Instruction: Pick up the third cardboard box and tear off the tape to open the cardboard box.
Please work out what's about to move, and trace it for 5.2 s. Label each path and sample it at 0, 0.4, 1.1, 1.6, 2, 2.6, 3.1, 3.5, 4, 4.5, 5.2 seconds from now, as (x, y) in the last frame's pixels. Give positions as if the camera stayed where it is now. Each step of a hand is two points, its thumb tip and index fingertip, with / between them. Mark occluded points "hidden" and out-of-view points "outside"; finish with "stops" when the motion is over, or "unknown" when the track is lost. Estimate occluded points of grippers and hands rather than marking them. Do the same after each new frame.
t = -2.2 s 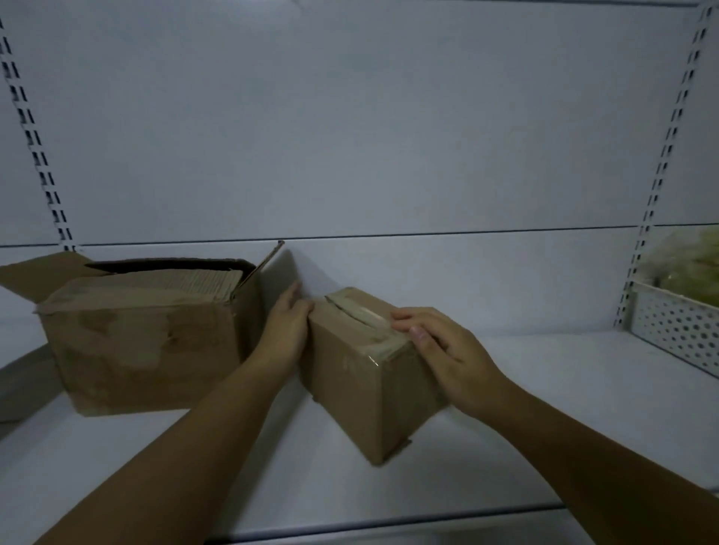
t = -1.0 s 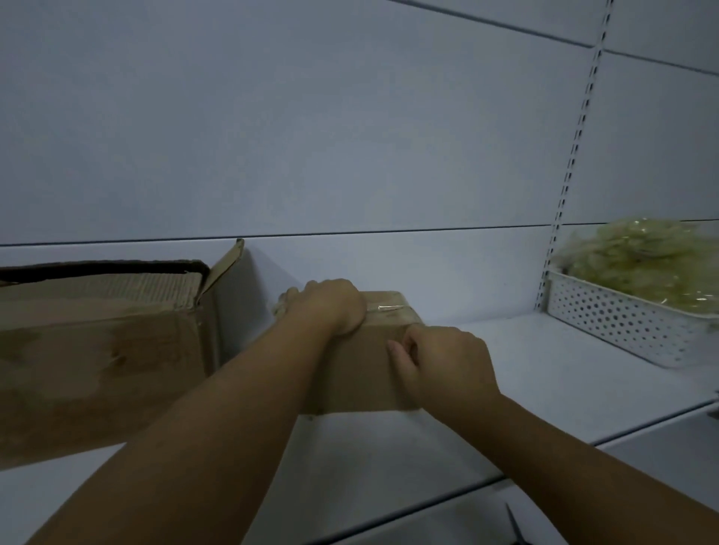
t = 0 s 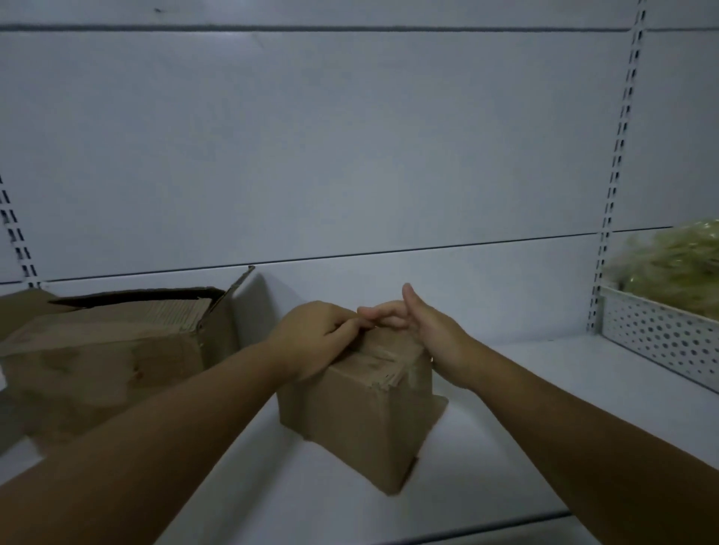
small cardboard box with shipping label: (357, 402) (392, 407) (373, 401) (392, 393) (391, 393) (391, 393) (388, 393) (388, 393) (385, 396) (378, 392) (360, 396)
strip of clear packing tape: (384, 360) (384, 360) (384, 360) (319, 345) (305, 348) (312, 332) (311, 335) (311, 333) (345, 303) (414, 276) (500, 297)
left hand: (361, 315)/(376, 328) (343, 288)/(344, 305) (358, 409)/(360, 330) (309, 363)/(314, 357) (293, 353)/(298, 358) (289, 351)/(282, 292) (312, 376)/(304, 393) (312, 349)/(300, 358) (346, 295)/(353, 288) (359, 299)/(369, 293) (385, 330)/(395, 316)
right hand: (399, 286)/(357, 318) (419, 291)/(380, 344) (377, 307)/(375, 325) (357, 323)/(361, 322) (355, 320)/(361, 324) (356, 306)/(367, 327) (354, 305)/(377, 334) (354, 304)/(373, 330) (338, 327)/(336, 318) (420, 273)/(405, 280) (505, 291)/(493, 298)

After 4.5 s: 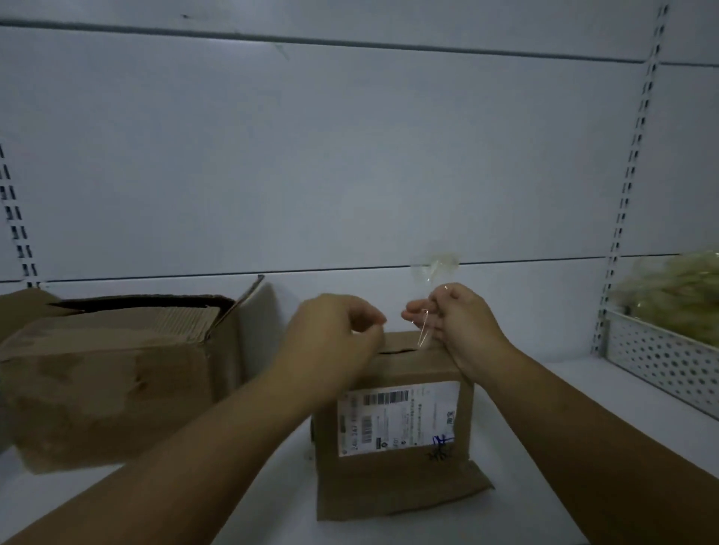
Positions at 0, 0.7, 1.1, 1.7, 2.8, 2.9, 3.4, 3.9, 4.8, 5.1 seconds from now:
small cardboard box with shipping label: (393, 414) (405, 419) (432, 411) (714, 379) stops
strip of clear packing tape: (431, 294) (521, 321) (536, 267) (635, 268) outside outside outside outside hidden hidden
left hand: (380, 317)/(390, 311) (401, 349)/(409, 334) (411, 333)/(418, 315) (588, 279)/(596, 285) outside/(704, 287) outside/(706, 290) outside/(718, 287) outside/(717, 247) (566, 286)/(541, 276) (607, 299)/(577, 285)
right hand: (438, 291)/(422, 298) (526, 315)/(515, 321) (534, 285)/(526, 287) (681, 262)/(685, 250) outside outside outside outside/(718, 241) (667, 277)/(674, 280) (681, 270)/(673, 240)

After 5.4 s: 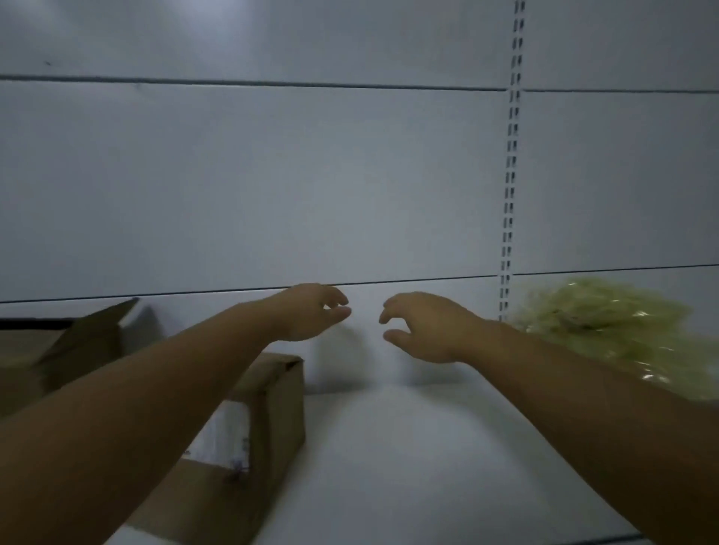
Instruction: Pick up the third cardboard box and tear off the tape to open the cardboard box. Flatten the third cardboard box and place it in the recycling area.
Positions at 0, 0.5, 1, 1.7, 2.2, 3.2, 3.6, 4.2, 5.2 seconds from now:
small cardboard box with shipping label: (230, 433) (55, 470) outside (118, 467) (106, 482) (152, 451) (214, 472) (244, 479) (235, 486)
left hand: (349, 306)/(348, 301) (193, 394)/(206, 386) (186, 405)/(192, 347) (255, 524)/(281, 469) (204, 443)/(196, 361) (198, 385)/(190, 367) (267, 481)/(252, 420) (277, 427)/(257, 376) (274, 391)/(286, 371)
right hand: (380, 330)/(375, 315) (261, 370)/(273, 379) (214, 263)/(234, 287) (286, 343)/(293, 366) (309, 344)/(313, 368) (305, 401)/(296, 366) (318, 374)/(319, 359) (297, 394)/(318, 359) (318, 395)/(311, 368)

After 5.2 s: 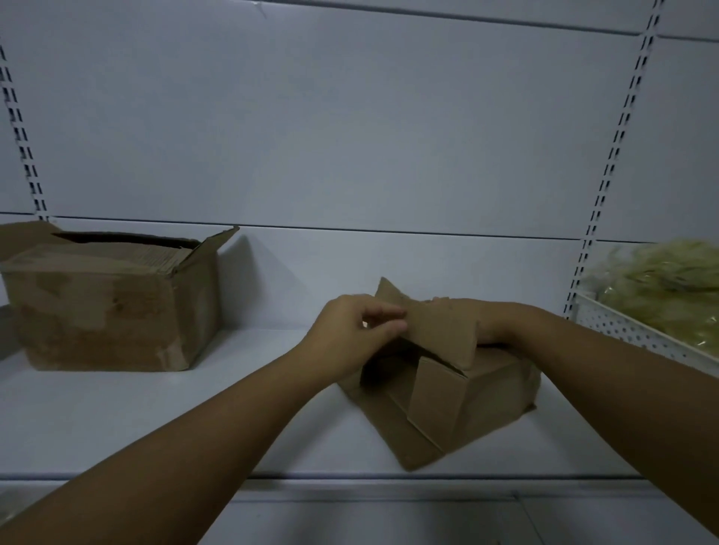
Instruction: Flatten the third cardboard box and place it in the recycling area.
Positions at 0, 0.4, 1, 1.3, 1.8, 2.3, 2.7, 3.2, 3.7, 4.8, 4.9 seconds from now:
small cardboard box with shipping label: (447, 376) (458, 378) (429, 389) (441, 404) (422, 394) (510, 354) outside outside outside outside outside
left hand: (403, 319)/(406, 304) (407, 380)/(420, 320) (390, 371)/(409, 314) (388, 410)/(394, 373) (351, 382)/(343, 359) (425, 313)/(429, 319) outside outside outside outside outside
right hand: (426, 329)/(413, 307) (416, 336)/(413, 304) (418, 355)/(419, 315) (440, 383)/(445, 354) (470, 369)/(513, 364) (596, 316)/(594, 304) outside outside outside outside outside

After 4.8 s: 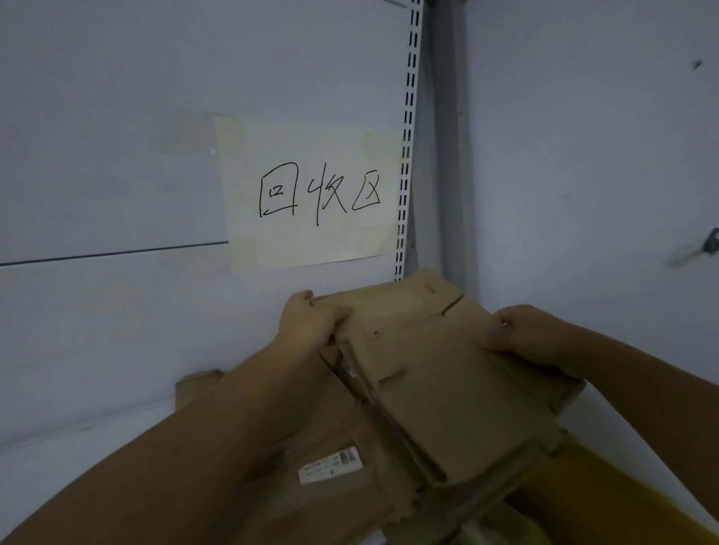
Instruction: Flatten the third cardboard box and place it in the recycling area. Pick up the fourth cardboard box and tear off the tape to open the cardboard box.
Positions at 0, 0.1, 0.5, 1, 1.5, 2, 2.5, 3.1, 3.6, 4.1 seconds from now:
small cardboard box with shipping label: (438, 376) (440, 371) (440, 378) (469, 368) hidden hidden hidden hidden hidden hidden
left hand: (345, 303)/(332, 296) (347, 310)/(338, 305) (368, 345)/(334, 321) (77, 447)/(48, 423) unknown
right hand: (471, 334)/(480, 341) (459, 341)/(467, 345) (442, 351)/(436, 355) (178, 473)/(152, 408) unknown

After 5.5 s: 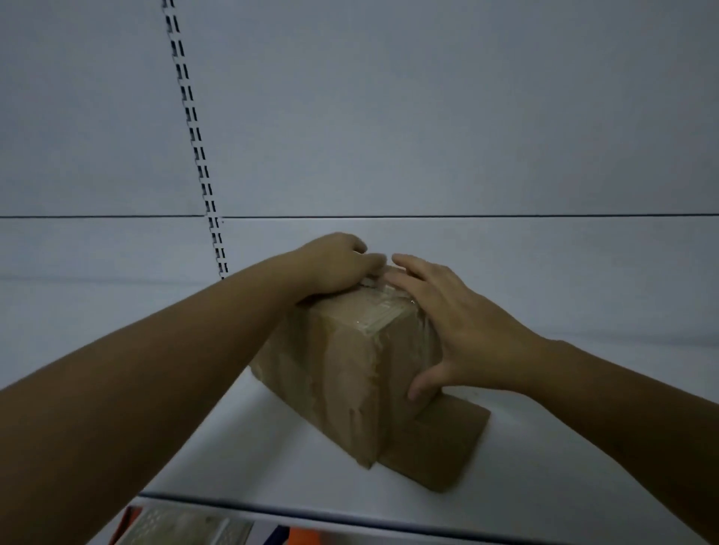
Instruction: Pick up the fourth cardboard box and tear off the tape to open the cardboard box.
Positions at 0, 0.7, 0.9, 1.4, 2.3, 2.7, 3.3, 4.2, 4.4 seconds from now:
larger stained cardboard box: (343, 360) (349, 359) (351, 357) (353, 356) (357, 364) (359, 372) (359, 372) (361, 376) (358, 377)
strip of clear packing tape: (399, 301) hidden hidden hidden (425, 304) (405, 317) (398, 326) (404, 327) (410, 324)
left hand: (379, 254)/(367, 257) (378, 257)/(367, 265) (378, 259)/(360, 266) (377, 261)/(358, 263) (398, 275)/(395, 275) (399, 278)/(403, 285) (393, 279)/(398, 281) (398, 277)/(397, 283) (401, 275)/(395, 287)
right hand: (397, 396)/(380, 268) (356, 360)/(370, 323) (364, 343)/(370, 323) (377, 329)/(376, 320) (476, 270)/(449, 269) (414, 450)/(436, 435) (407, 416)/(423, 421) (421, 407)/(418, 422) (444, 342)/(451, 348)

